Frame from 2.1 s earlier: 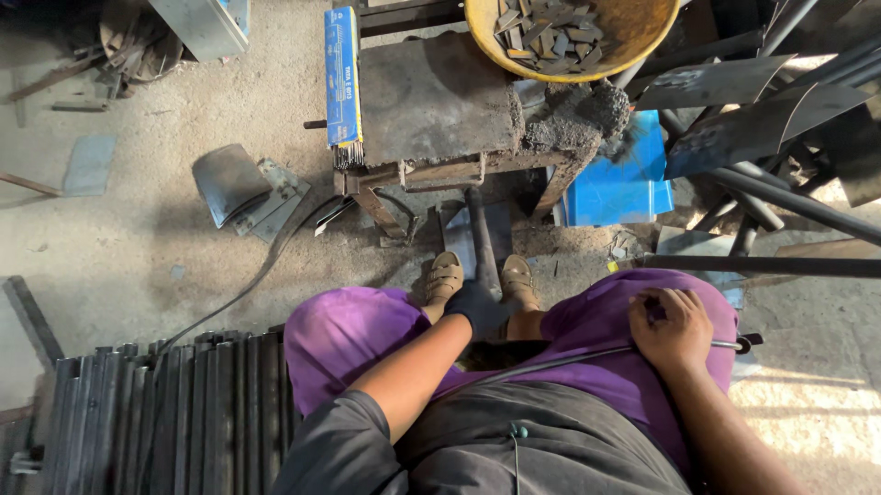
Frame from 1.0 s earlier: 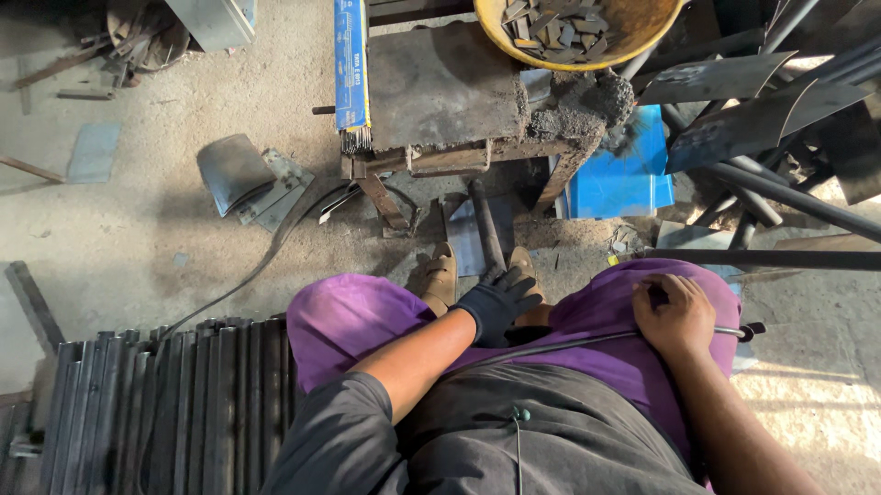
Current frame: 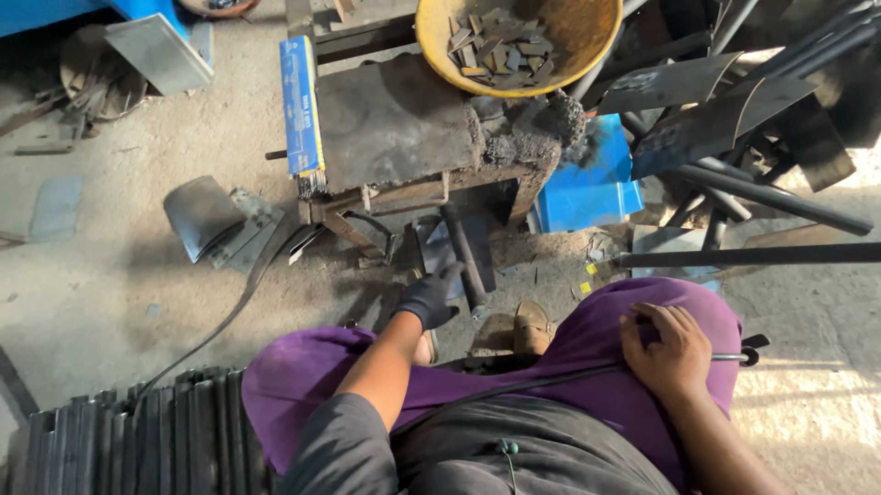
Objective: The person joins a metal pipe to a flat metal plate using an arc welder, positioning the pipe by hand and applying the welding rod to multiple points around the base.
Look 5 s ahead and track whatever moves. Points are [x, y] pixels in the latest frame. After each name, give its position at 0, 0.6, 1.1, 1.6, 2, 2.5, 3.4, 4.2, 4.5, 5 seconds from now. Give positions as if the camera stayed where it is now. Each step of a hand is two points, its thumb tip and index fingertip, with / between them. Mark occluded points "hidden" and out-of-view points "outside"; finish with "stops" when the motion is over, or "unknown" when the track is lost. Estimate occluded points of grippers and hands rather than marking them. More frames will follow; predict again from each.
metal pipe with attached flat plate (hoe): [460, 250] [459, 249] [463, 256] [377, 131] [377, 135] [375, 139] [412, 130] [395, 141] [412, 137] [412, 137]
small flat metal piece: hidden hidden hidden hidden hidden hidden hidden [536, 81] [486, 219] [459, 231]
left hand: [454, 310]/[456, 263] [461, 227]/[455, 205] [378, 147]/[386, 50] [399, 62]/[416, 20] [382, 90]/[400, 19] [371, 126]/[340, 35] [343, 181]/[333, 185] [388, 184]/[392, 177] [484, 242]/[495, 228] [464, 240]/[468, 241]
right hand: [627, 316]/[637, 307] [637, 317]/[643, 310] [646, 318]/[654, 311] [642, 308]/[652, 301] [632, 313]/[644, 300] [621, 317]/[632, 297] [517, 73]/[522, 63] [520, 90]/[526, 84] [508, 228]/[515, 216] [724, 286]/[754, 277]

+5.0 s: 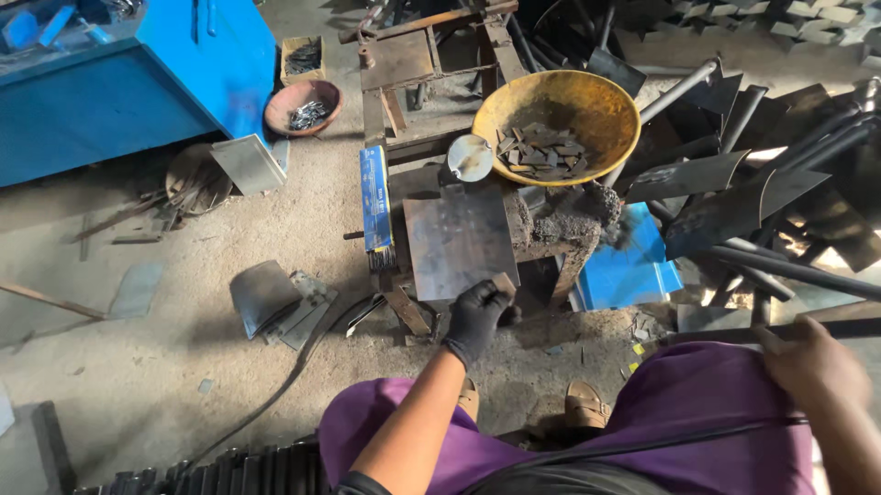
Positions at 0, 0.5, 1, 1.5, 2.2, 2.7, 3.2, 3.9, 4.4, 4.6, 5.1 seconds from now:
small flat metal piece: [504, 285] [500, 299] [478, 295] [473, 298] hidden hidden hidden hidden hidden hidden hidden
welding electrode holder with cable: hidden [821, 389] [640, 210] [583, 235] [566, 206] [543, 232] [540, 237] [539, 232] [539, 234] [539, 232] [534, 220]
left hand: [509, 292]/[512, 293] [507, 311]/[509, 308] [487, 309]/[488, 304] [478, 310]/[475, 307] [463, 208]/[451, 211] [456, 203]/[450, 202] [457, 200]/[451, 197] [460, 204]/[453, 203] [464, 202]/[457, 202] [460, 204]/[456, 203] [458, 210]/[453, 207]
right hand: [755, 332]/[783, 325] [814, 362]/[790, 360] [632, 220]/[642, 194] [567, 268]/[594, 221] [568, 207]/[572, 197] [551, 221]/[540, 229] [550, 225]/[538, 230] [548, 224]/[539, 227] [548, 226]/[538, 229] [547, 226]/[537, 230] [539, 225]/[536, 234]

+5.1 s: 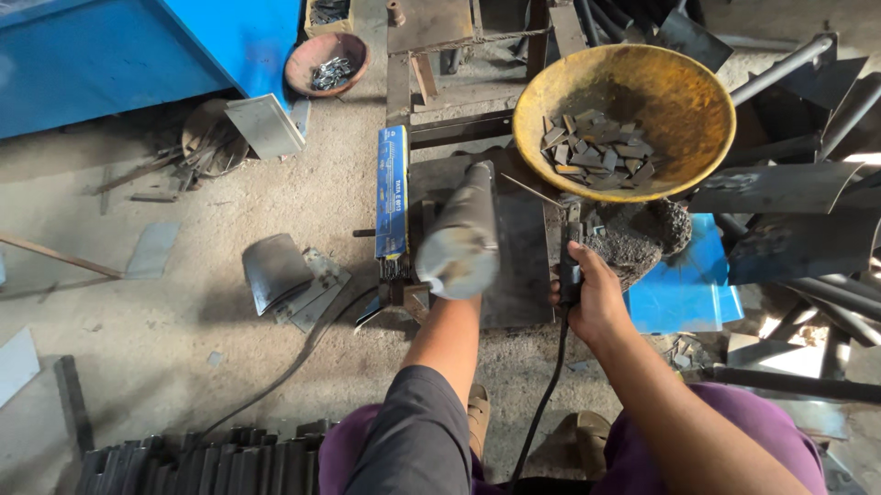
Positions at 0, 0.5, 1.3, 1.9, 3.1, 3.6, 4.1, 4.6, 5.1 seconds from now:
metal pipe with attached flat plate (hoe): [475, 220] [446, 222] [441, 219] [436, 218] [489, 227] [504, 256] [511, 258] [493, 224] [492, 211]
welding electrode holder with cable: [569, 250] [559, 262] [552, 263] [550, 262] [601, 250] [593, 235] [561, 239] [552, 235] [551, 233]
left hand: [484, 208]/[479, 202] [485, 210]/[484, 210] [482, 211]/[478, 216] [477, 213]/[476, 220] [486, 242]/[457, 211] [514, 216]/[511, 184] [506, 209]/[497, 181] [499, 198]/[493, 176] [493, 197]/[493, 174]
right hand: [575, 247]/[570, 255] [562, 250]/[556, 254] [552, 254]/[547, 252] [551, 251]/[545, 251] [606, 239]/[600, 249] [578, 259]/[604, 235] [539, 271]/[572, 235] [532, 271]/[566, 230] [535, 269]/[564, 231]

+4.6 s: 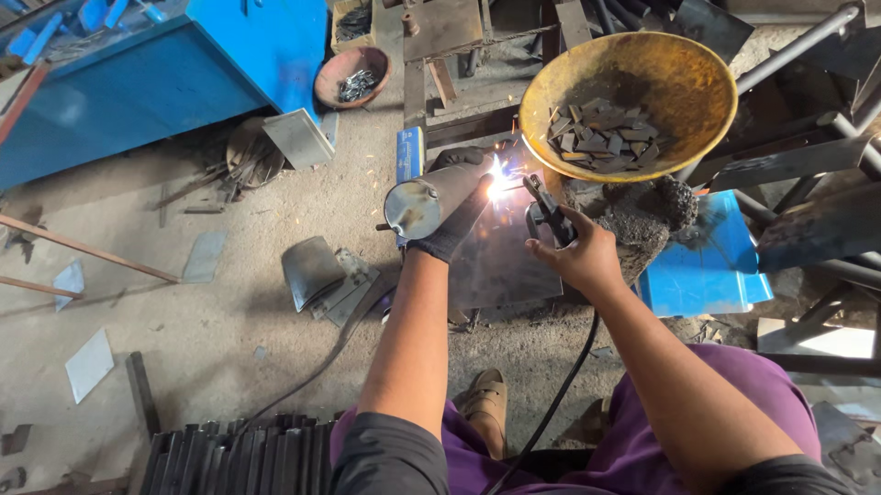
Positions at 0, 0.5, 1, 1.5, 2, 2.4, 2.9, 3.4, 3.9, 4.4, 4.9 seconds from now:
metal pipe with attached flat plate (hoe): [461, 199] [455, 188] stops

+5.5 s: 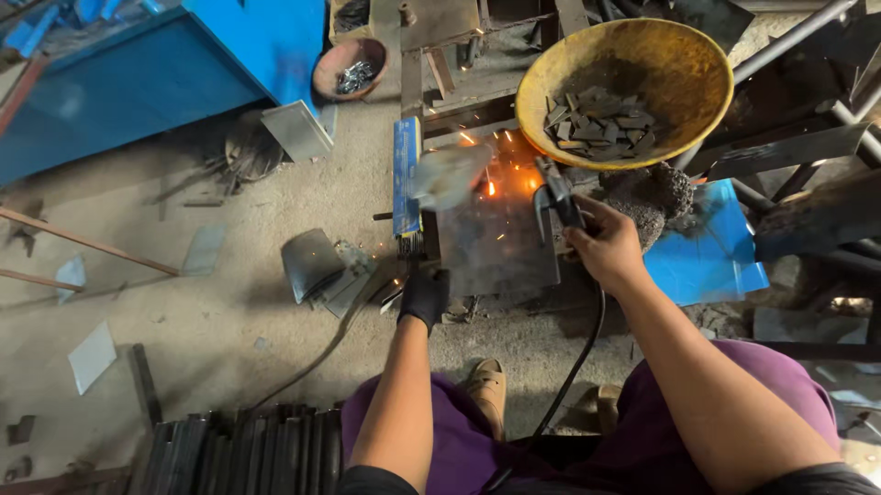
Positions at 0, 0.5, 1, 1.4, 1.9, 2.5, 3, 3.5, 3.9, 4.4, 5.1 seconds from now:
metal pipe with attached flat plate (hoe): [482, 206] [520, 158] [514, 153] [511, 154] [510, 152] [517, 150] stops
welding electrode holder with cable: [559, 197] [510, 245] [488, 237] [486, 234] [483, 231] [485, 233] [488, 234] [491, 234] [491, 236] [491, 236] [491, 246]
left hand: [446, 271]/[441, 279] [476, 277]/[476, 290] [484, 277]/[483, 286] [484, 278]/[481, 297] [485, 277]/[478, 298] [490, 275]/[483, 293] [490, 275]/[481, 301] [490, 277]/[483, 300] stops
right hand: [568, 231]/[572, 197] [528, 269]/[522, 240] [509, 263]/[502, 242] [504, 259]/[498, 241] [497, 258]/[495, 236] [500, 260]/[498, 239] [500, 259]/[499, 237] [503, 260]/[501, 238] [503, 260]/[501, 238] [504, 261]/[505, 239] [508, 259]/[493, 238]

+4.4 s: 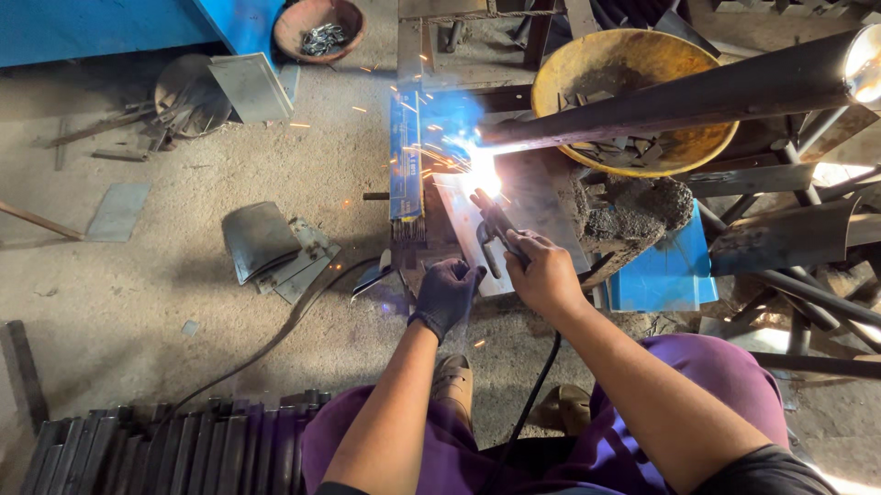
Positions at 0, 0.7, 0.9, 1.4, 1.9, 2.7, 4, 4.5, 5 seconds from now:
metal pipe with attached flat plate (hoe): [530, 144] [529, 141] [526, 144] [525, 148] [527, 151] [563, 132] [477, 194] stops
welding electrode holder with cable: [498, 227] [500, 236] [487, 233] [505, 219] [509, 219] [580, 222] [601, 238] [581, 222] [572, 218]
left hand: [482, 265]/[471, 287] [479, 270]/[471, 286] [486, 266]/[469, 274] [483, 270]/[468, 273] [477, 267]/[462, 271] [557, 165]/[567, 78] [351, 179]/[339, 178] [397, 189]/[375, 186] [407, 185]/[384, 181]
right hand: [509, 254]/[510, 232] [515, 252]/[503, 229] [512, 257]/[504, 237] [528, 246]/[521, 227] [529, 239]/[522, 226] [588, 242]/[598, 218] [585, 297]/[618, 223] [566, 266]/[597, 212] [560, 264]/[589, 214]

